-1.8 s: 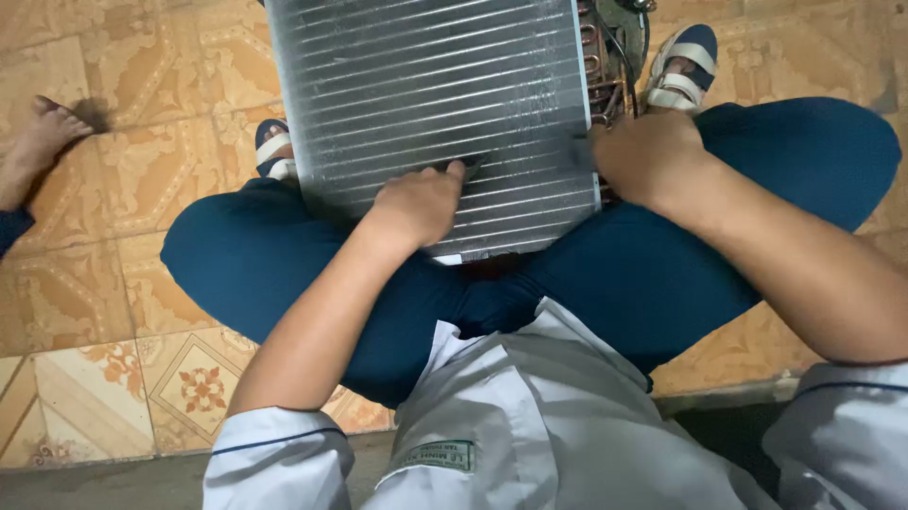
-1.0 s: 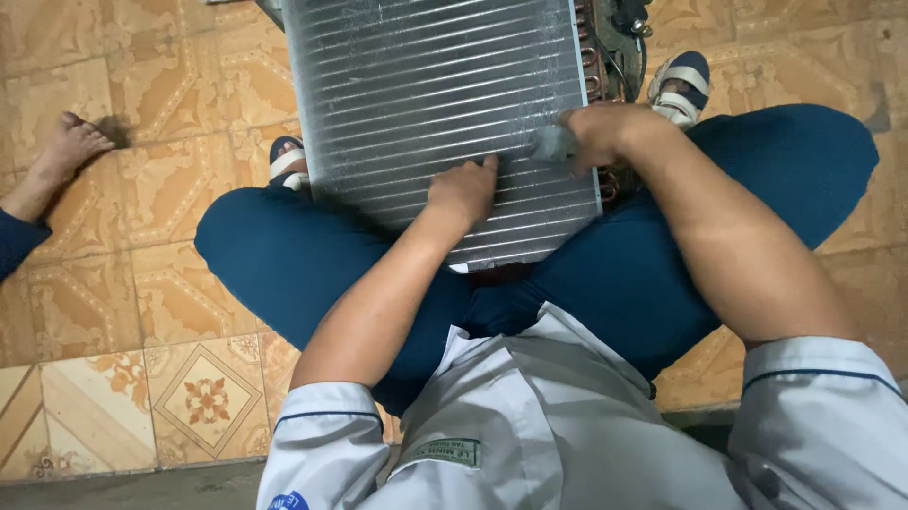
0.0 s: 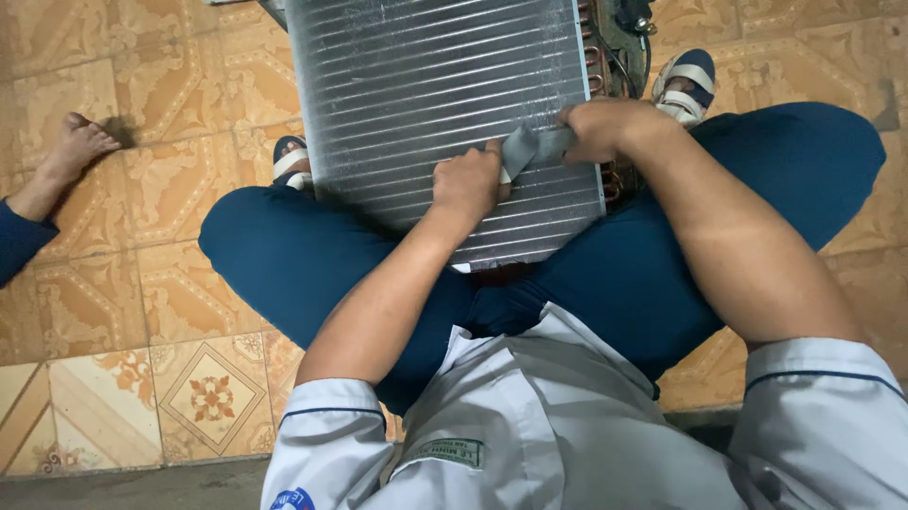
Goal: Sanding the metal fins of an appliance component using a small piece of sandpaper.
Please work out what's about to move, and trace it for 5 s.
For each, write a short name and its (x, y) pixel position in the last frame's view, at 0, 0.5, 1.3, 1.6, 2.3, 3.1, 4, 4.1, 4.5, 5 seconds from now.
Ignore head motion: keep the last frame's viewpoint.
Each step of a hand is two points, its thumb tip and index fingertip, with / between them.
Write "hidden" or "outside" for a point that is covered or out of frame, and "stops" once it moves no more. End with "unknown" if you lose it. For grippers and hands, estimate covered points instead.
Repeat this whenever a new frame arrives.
left hand: (500, 187)/(488, 155) (503, 182)/(490, 152) (504, 185)/(489, 154) (503, 189)/(490, 153) (502, 190)/(489, 159) (480, 196)/(480, 172) (489, 175)/(503, 150) (493, 173)/(507, 149) (496, 183)/(511, 137) (505, 183)/(512, 147)
right hand: (568, 162)/(570, 129) (567, 137)/(569, 119) (581, 154)/(584, 130) (581, 156)/(584, 132) (587, 138)/(591, 129) (599, 144)/(599, 141) (588, 139)/(591, 132) stops

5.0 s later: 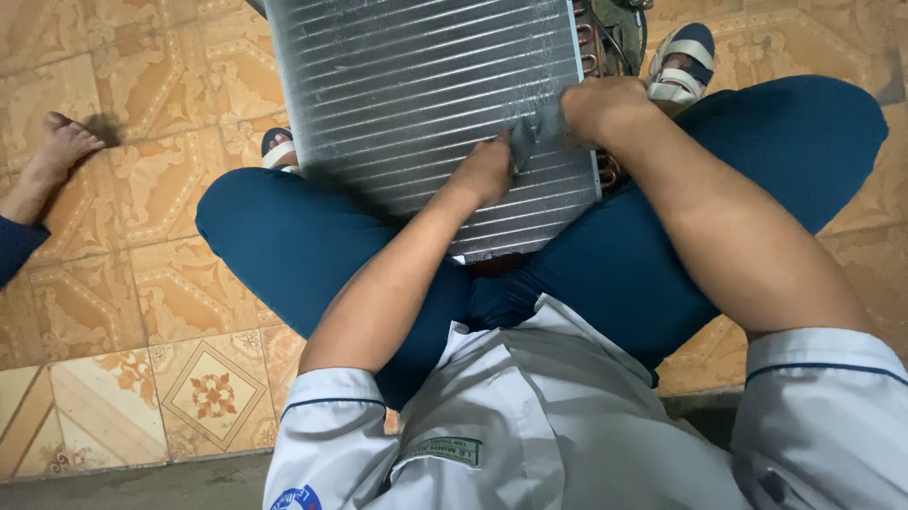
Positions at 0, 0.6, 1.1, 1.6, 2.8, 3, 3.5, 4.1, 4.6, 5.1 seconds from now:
left hand: (500, 174)/(507, 137) (499, 170)/(511, 133) (506, 154)/(516, 125) (495, 159)/(501, 118) (498, 166)/(504, 115) (498, 159)/(499, 116) (499, 160)/(502, 119) (499, 162)/(505, 119) (498, 161)/(499, 120) (506, 162)/(502, 129)
right hand: (590, 128)/(589, 122) (596, 125)/(580, 113) (583, 135)/(573, 113) (599, 124)/(583, 102) (589, 120)/(574, 95) (589, 125)/(578, 106) (589, 125)/(576, 107) (587, 124)/(580, 111) (590, 132)/(575, 113) (582, 131)/(574, 120)

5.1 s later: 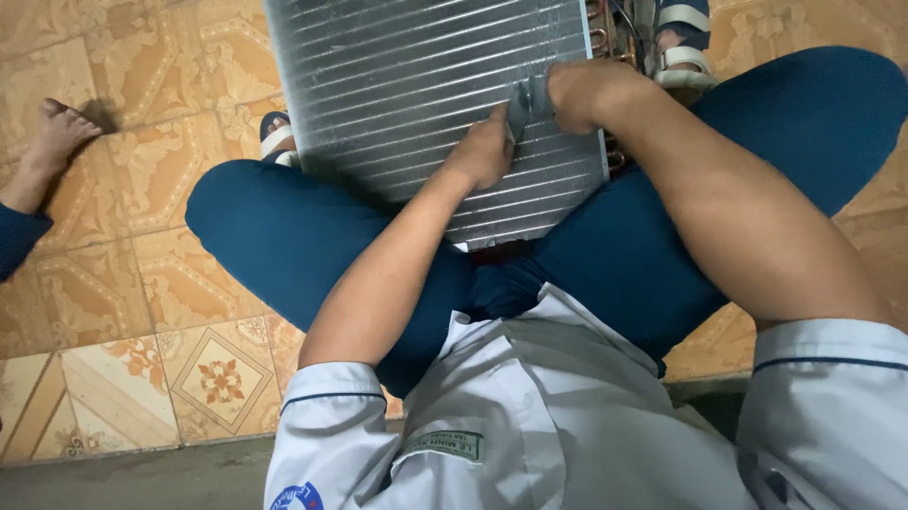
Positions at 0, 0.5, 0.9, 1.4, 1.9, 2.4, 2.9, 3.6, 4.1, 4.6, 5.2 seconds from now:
left hand: (508, 146)/(503, 112) (496, 139)/(500, 103) (488, 145)/(490, 108) (493, 154)/(493, 119) (492, 158)/(496, 116) (486, 155)/(488, 112) (490, 154)/(490, 110) (485, 144)/(495, 96) (490, 148)/(490, 102) stops
right hand: (587, 112)/(578, 101) (603, 100)/(589, 93) (596, 107)/(585, 97) (581, 127)/(588, 116) (574, 123)/(568, 100) (590, 112)/(569, 82) (580, 97)/(579, 82) (578, 93)/(574, 74) (583, 111)/(576, 90) (542, 93)/(557, 88) (552, 100)/(562, 100)

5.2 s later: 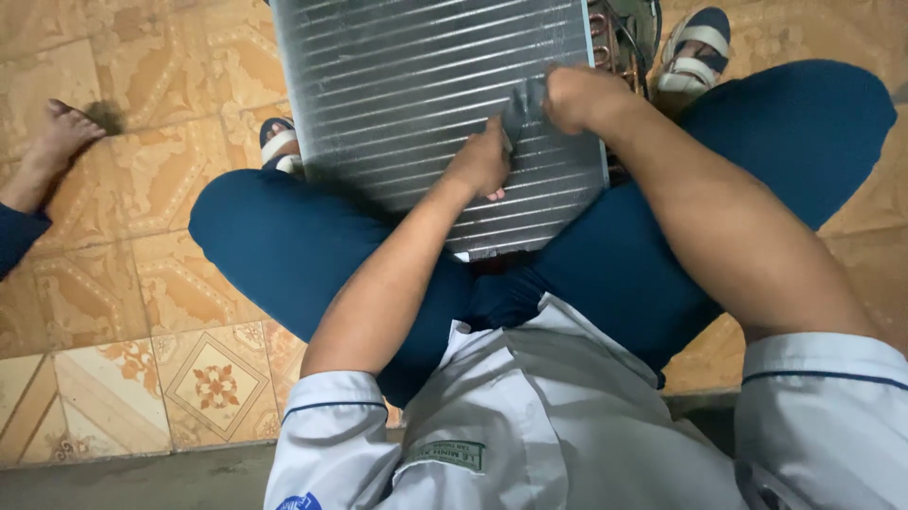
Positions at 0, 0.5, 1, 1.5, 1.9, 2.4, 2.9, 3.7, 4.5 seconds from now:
grey sandpaper strip: (524, 102) (524, 102) (523, 103) (525, 100) (516, 78) (525, 133) (518, 129) (526, 126) (533, 134)
left hand: (495, 159)/(502, 116) (496, 154)/(503, 121) (497, 157)/(500, 120) (505, 153)/(513, 112) (486, 129)/(493, 91) (484, 167)/(491, 132) (461, 172)/(474, 148) (479, 164)/(484, 142) (502, 170)/(511, 159)
right hand: (558, 106)/(568, 106) (555, 106)/(565, 92) (564, 113)/(568, 112) (542, 118)/(544, 108) (547, 93)/(551, 86) (578, 130)/(552, 113) (565, 145)/(566, 121) (580, 138)/(580, 118) (578, 143)/(583, 128)

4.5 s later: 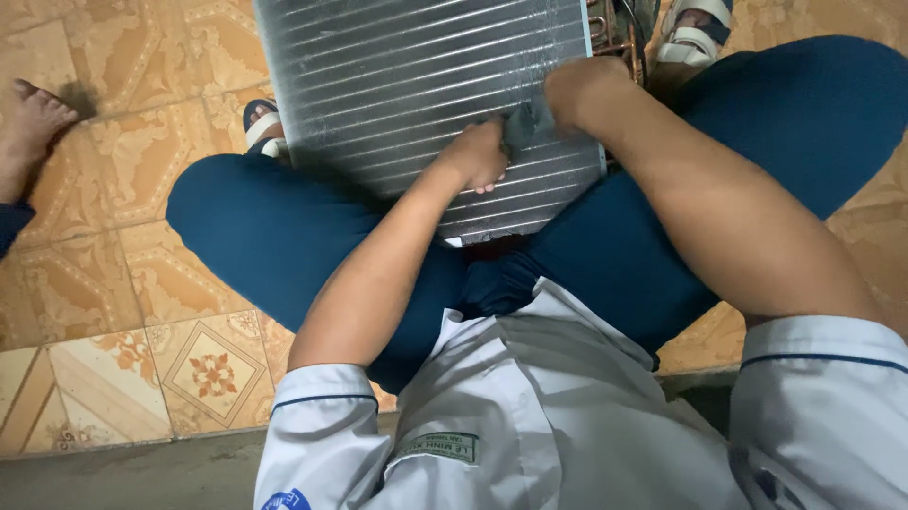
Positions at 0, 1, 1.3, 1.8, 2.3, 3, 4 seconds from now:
grey sandpaper strip: (525, 119) (527, 85) (523, 88) (516, 91) (515, 92) (527, 79) (534, 82)
left hand: (493, 157)/(503, 145) (483, 142)/(492, 104) (488, 151)/(498, 102) (490, 141)/(494, 124) (491, 144)/(493, 109) (478, 140)/(488, 88) (506, 140)/(516, 91)
right hand: (571, 128)/(577, 111) (583, 83)/(586, 67) (578, 103)/(575, 69) (567, 102)/(564, 76) (561, 106)/(560, 86) (589, 79)/(587, 69) (585, 98)/(578, 70)

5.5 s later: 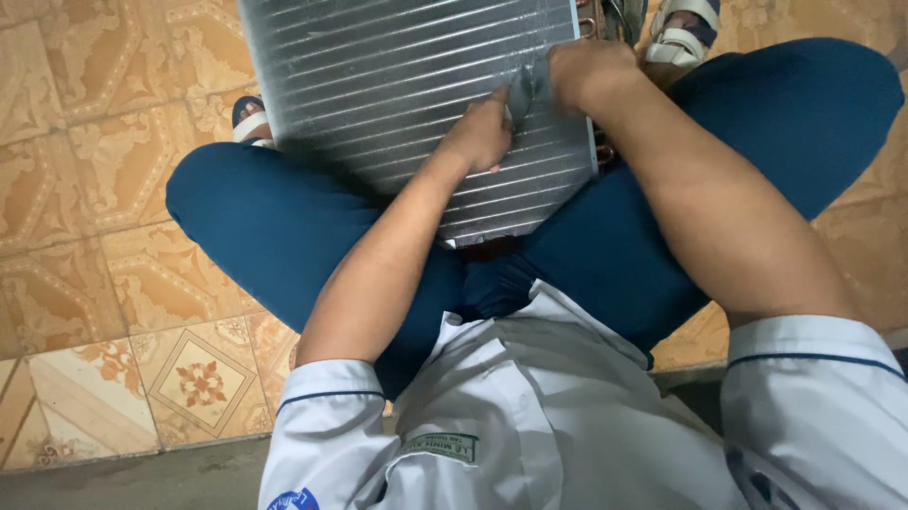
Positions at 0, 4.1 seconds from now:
grey sandpaper strip: (528, 85) (553, 66)
left hand: (496, 129)/(507, 89) (510, 115)/(519, 92)
right hand: (584, 103)/(574, 80) (585, 66)/(584, 43)

